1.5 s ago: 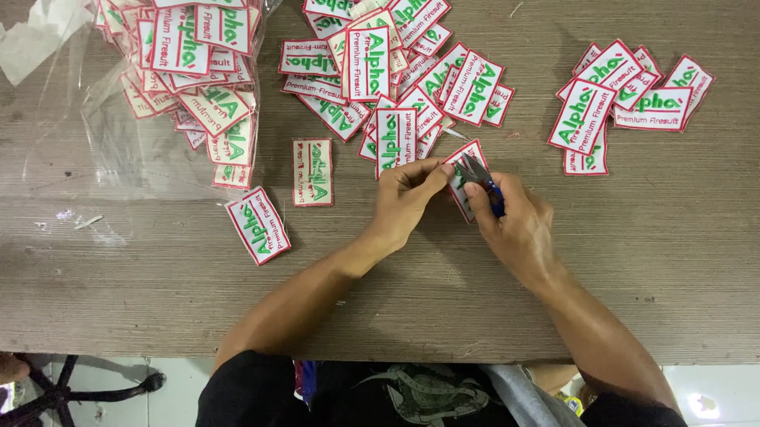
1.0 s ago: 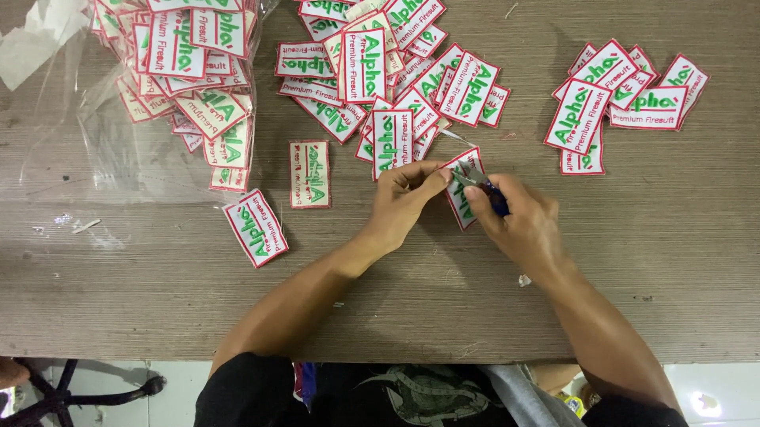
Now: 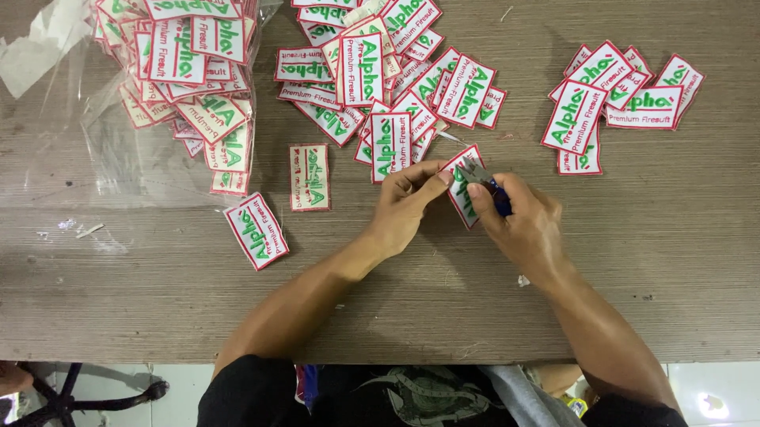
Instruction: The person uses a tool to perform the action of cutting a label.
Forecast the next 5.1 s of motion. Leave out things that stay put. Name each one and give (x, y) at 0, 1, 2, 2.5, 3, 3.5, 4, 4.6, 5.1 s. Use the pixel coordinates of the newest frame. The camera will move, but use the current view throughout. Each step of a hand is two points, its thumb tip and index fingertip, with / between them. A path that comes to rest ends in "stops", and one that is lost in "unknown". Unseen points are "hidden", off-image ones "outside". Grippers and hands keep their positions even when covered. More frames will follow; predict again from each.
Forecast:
blue-handled thread snips: (489, 186) (489, 189) (504, 185) (515, 180) (497, 183) (505, 187) (499, 194) (499, 197) (513, 198)
red-bordered Alpha label: (465, 186) (467, 189) (461, 188) (468, 170) (452, 192) (454, 201) stops
left hand: (457, 170)/(459, 164) (463, 177)/(464, 167) (386, 128)/(419, 120) (465, 193)/(462, 168) (445, 191)/(446, 152) (444, 198)/(449, 148) (447, 199)/(451, 144) (445, 203)/(453, 149) (448, 205)/(451, 153)
right hand: (472, 185)/(491, 191) (478, 183)/(482, 195) (478, 179)/(477, 186) (485, 173)/(483, 183) (484, 183)/(502, 166) (488, 183)/(506, 173) (480, 188)/(500, 178) (481, 190)/(503, 179) (487, 193)/(507, 179)

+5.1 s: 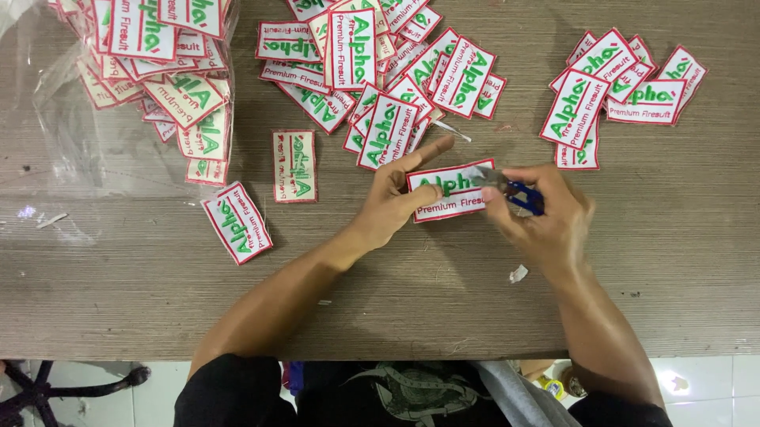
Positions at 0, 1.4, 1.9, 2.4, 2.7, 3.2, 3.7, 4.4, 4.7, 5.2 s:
blue-handled thread snips: (513, 190) (493, 183) (498, 183) (481, 229) (508, 182) (502, 180) (539, 196) (513, 180) (546, 180) (502, 178)
red-bordered Alpha label: (452, 191) (457, 169) (458, 172) (460, 170) (462, 174) (459, 172) (466, 178) (466, 191) (463, 177) (459, 170)
left hand: (446, 196)/(451, 140) (454, 174)/(454, 170) (454, 174)/(454, 172) (450, 173)/(448, 173) (456, 170)/(453, 140) (452, 174)/(442, 130) (456, 176)/(453, 132) (461, 189)/(459, 149) (449, 176)/(445, 158) (454, 171)/(450, 147)
right hand: (487, 184)/(508, 170) (476, 182)/(504, 176) (473, 180)/(506, 174) (456, 231)/(484, 211) (485, 179)/(512, 173) (485, 176)/(514, 173) (491, 173)/(512, 170) (513, 161)/(514, 157) (527, 176)/(541, 163) (495, 177)/(513, 178)

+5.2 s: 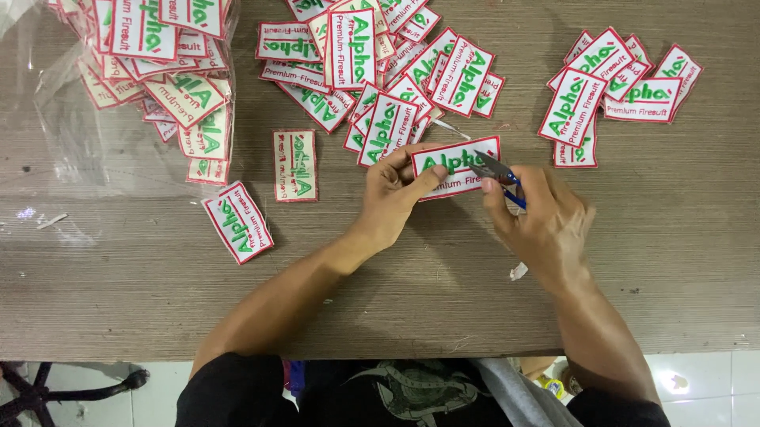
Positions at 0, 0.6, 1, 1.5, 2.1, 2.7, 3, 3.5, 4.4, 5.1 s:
blue-handled thread snips: (499, 177) (497, 177) (512, 169) (497, 190) (489, 190) (501, 186) (512, 193) (487, 197) (497, 189) (526, 176)
red-bordered Alpha label: (456, 170) (458, 169) (459, 171) (462, 183) (466, 191) (457, 177) (458, 176) (457, 196) (460, 174) (468, 169)
left hand: (452, 170)/(447, 146) (451, 173)/(445, 148) (451, 175)/(446, 152) (462, 184)/(458, 150) (460, 190)/(461, 159) (448, 177)/(444, 133) (447, 172)/(436, 124) (456, 193)/(453, 142) (444, 172)/(440, 142) (453, 167)/(452, 141)
right hand: (492, 176)/(510, 177) (484, 177)/(506, 183) (510, 163)/(509, 176) (491, 174)/(488, 167) (486, 185)/(499, 172) (485, 184)/(500, 189) (491, 194)/(511, 189) (478, 192)/(489, 183) (481, 190)/(505, 180) (502, 169)/(507, 177)

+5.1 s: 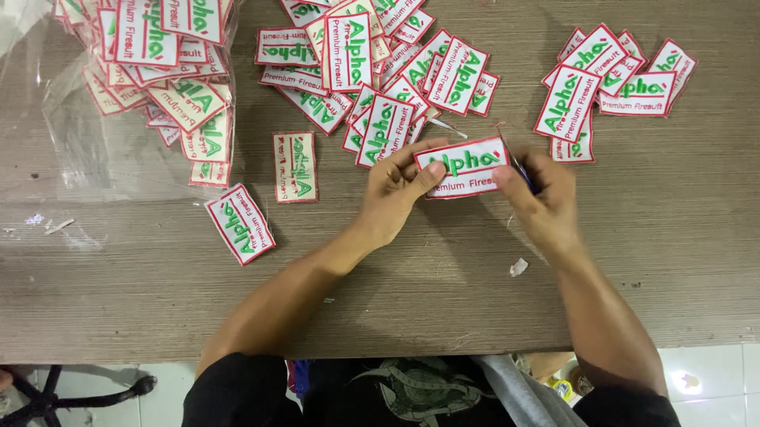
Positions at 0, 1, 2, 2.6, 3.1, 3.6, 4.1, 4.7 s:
blue-handled thread snips: (521, 173) (532, 162) (479, 187) (515, 177) (515, 180) (499, 183) (489, 199) (494, 195)
red-bordered Alpha label: (463, 167) (479, 149) (462, 173) (475, 185) (473, 179) (445, 189) (433, 208) (448, 205)
left hand: (447, 166)/(447, 140) (448, 164)/(444, 150) (450, 177)/(440, 183) (454, 182)/(445, 187) (461, 187)/(446, 139) (443, 169)/(451, 163) (447, 190)/(452, 196) (455, 190)/(460, 186)
right hand: (497, 166)/(502, 174) (506, 152)/(512, 180) (462, 183)/(487, 169) (492, 180)/(513, 159) (493, 164)/(495, 178) (482, 187)/(505, 171) (474, 198)/(498, 186) (452, 207)/(472, 187)

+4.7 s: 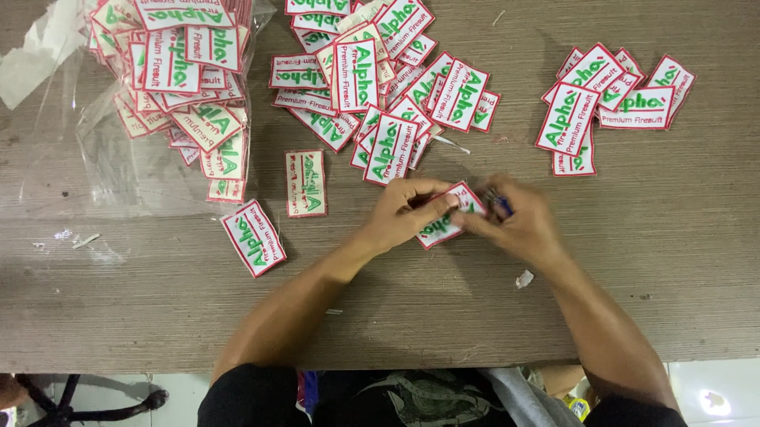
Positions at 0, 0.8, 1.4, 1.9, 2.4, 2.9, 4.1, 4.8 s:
blue-handled thread snips: (495, 204) (506, 191) (497, 202) (503, 199) (496, 204) (506, 207) (515, 207) (504, 204)
red-bordered Alpha label: (450, 215) (452, 200) (442, 176) (432, 175) (433, 182) (437, 186) (440, 188) (457, 226)
left hand: (457, 199)/(462, 196) (440, 176)/(428, 140) (441, 191)/(445, 189) (442, 192)/(445, 191) (450, 199)/(450, 203) (455, 194)/(444, 214) (457, 212)/(449, 223) (467, 209)/(466, 179)
right hand: (455, 216)/(474, 197) (473, 192)/(483, 192) (473, 199)/(498, 189) (478, 194)/(502, 189) (474, 202)/(502, 196) (486, 202)/(512, 197) (487, 202)/(506, 201) (478, 200)/(486, 206)

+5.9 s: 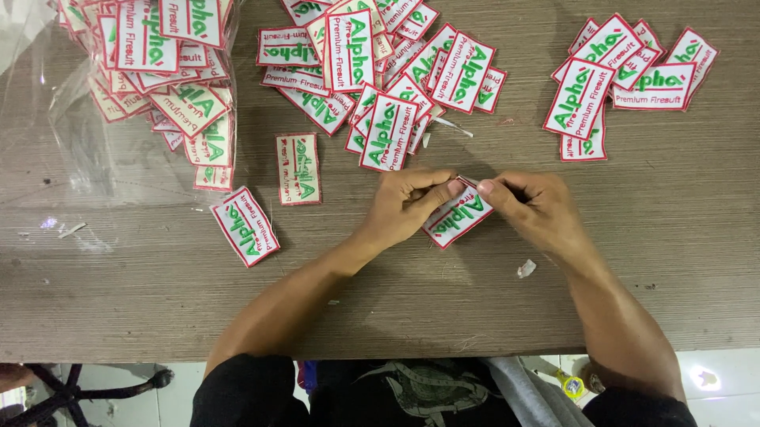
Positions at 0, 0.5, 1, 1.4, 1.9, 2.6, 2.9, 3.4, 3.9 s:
blue-handled thread snips: (487, 186) (487, 186) (539, 160) (564, 149) (548, 156) (544, 162) (552, 156) (519, 161) (483, 172)
red-bordered Alpha label: (458, 213) (457, 217) (487, 193) (494, 161) (483, 157) (483, 142) (487, 140) (469, 174) (466, 163)
left hand: (461, 185)/(462, 173) (460, 186)/(465, 177) (463, 193)/(467, 191) (461, 200)/(460, 155) (452, 185)/(443, 153) (435, 150)/(428, 145) (406, 138)/(403, 102) (451, 175)/(450, 159) (442, 169)/(444, 157)
right hand: (484, 180)/(493, 208) (486, 183)/(494, 209) (513, 152)/(517, 165) (540, 143)/(539, 148) (526, 145)/(525, 151) (518, 152)/(519, 155) (525, 145)/(524, 150) (526, 169)/(522, 156) (477, 172)/(493, 158)

